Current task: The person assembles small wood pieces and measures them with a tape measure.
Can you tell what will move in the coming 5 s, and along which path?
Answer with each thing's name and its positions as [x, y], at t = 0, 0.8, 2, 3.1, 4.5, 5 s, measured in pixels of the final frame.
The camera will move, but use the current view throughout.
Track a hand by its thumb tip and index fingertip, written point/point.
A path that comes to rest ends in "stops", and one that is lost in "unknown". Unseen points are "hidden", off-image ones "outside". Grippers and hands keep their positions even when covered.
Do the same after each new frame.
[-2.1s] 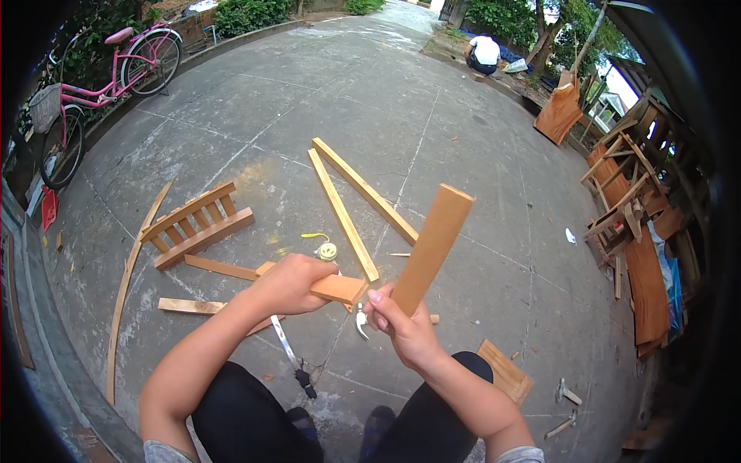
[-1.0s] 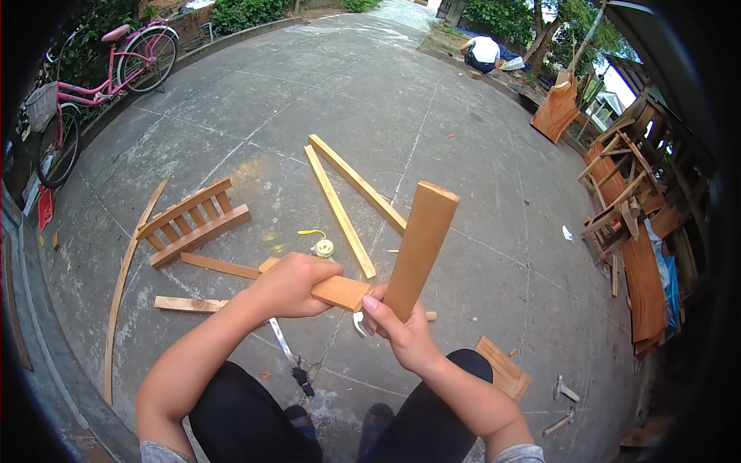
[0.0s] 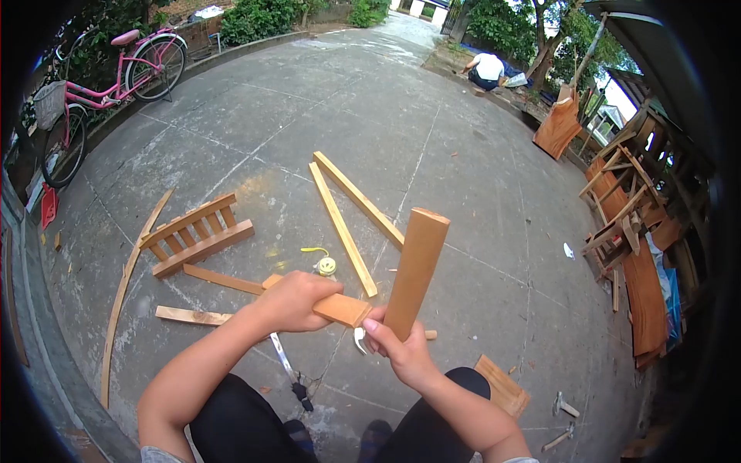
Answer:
flat brown wooden slat: [316, 300] [311, 299] [299, 293] [296, 299] [282, 266] [281, 267]
flat brown wooden slat: [415, 278] [410, 277] [385, 280] [368, 284] [488, 281] [355, 266]
left hand: [334, 315]/[330, 300] [329, 316]/[327, 299] [313, 313]/[319, 299] [314, 321]/[317, 306] [308, 264]/[291, 280] [311, 261]/[294, 278]
right hand: [368, 320]/[364, 325] [366, 324]/[361, 329] [363, 332]/[361, 338] [361, 334]/[366, 340] [415, 313]/[408, 290] [389, 314]/[379, 298]

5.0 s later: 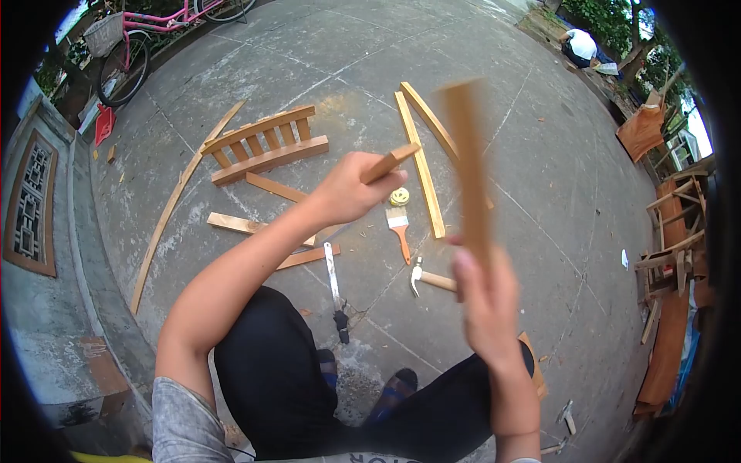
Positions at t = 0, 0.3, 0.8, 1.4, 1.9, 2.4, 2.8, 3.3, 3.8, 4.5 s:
flat brown wooden slat: [370, 176] [375, 179] [373, 172] [374, 173] [371, 171] [367, 165] [364, 164] [364, 162] [365, 159] [372, 185]
flat brown wooden slat: [472, 185] [470, 185] [567, 218] [581, 230] [477, 180] [475, 184] [453, 193] [431, 206] [428, 199] [447, 191]
left hand: [407, 175]/[382, 191] [408, 180]/[382, 195] [399, 177]/[375, 190] [398, 178]/[374, 190] [400, 174]/[378, 190] [393, 168]/[373, 184] [388, 169]/[368, 187] [390, 166]/[371, 185] [390, 164]/[374, 181] [414, 185]/[390, 195]
right hand: [502, 250]/[488, 230] [490, 242]/[480, 224] [482, 238]/[474, 217] [506, 239]/[494, 222] [476, 252]/[460, 254] [467, 246]/[459, 245] [458, 254]/[446, 257] [441, 267]/[439, 261] [443, 263]/[438, 254] [450, 250]/[436, 259]

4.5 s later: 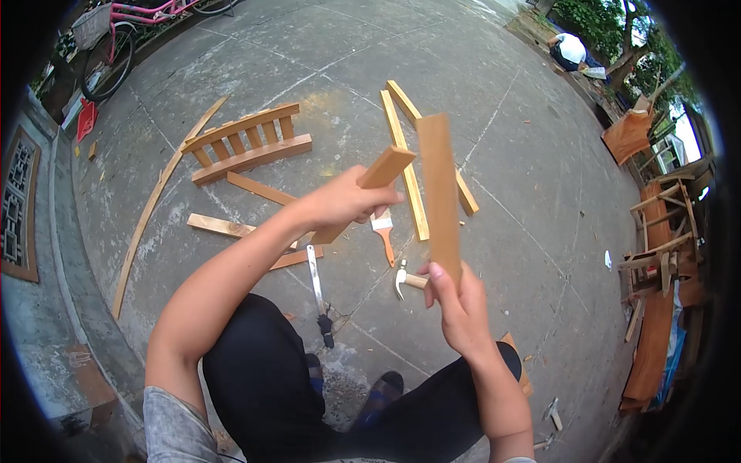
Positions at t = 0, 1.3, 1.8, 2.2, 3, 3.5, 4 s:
flat brown wooden slat: [362, 194] [367, 190] [369, 192] [367, 194] [383, 185] [377, 176] [367, 177]
flat brown wooden slat: [441, 203] [477, 194] [451, 207] [584, 251] [477, 200] [458, 208] [443, 224]
left hand: [407, 195]/[380, 205] [401, 202]/[379, 214] [403, 203]/[381, 209] [409, 197]/[380, 206] [407, 197]/[385, 194] [400, 201]/[380, 180] [389, 197]/[371, 175]
right hand: [444, 265]/[428, 272] [462, 267]/[449, 264] [458, 272]/[446, 272] [492, 272]/[480, 259] [466, 269]/[443, 266] [486, 266]/[440, 286] [461, 265]/[432, 271]

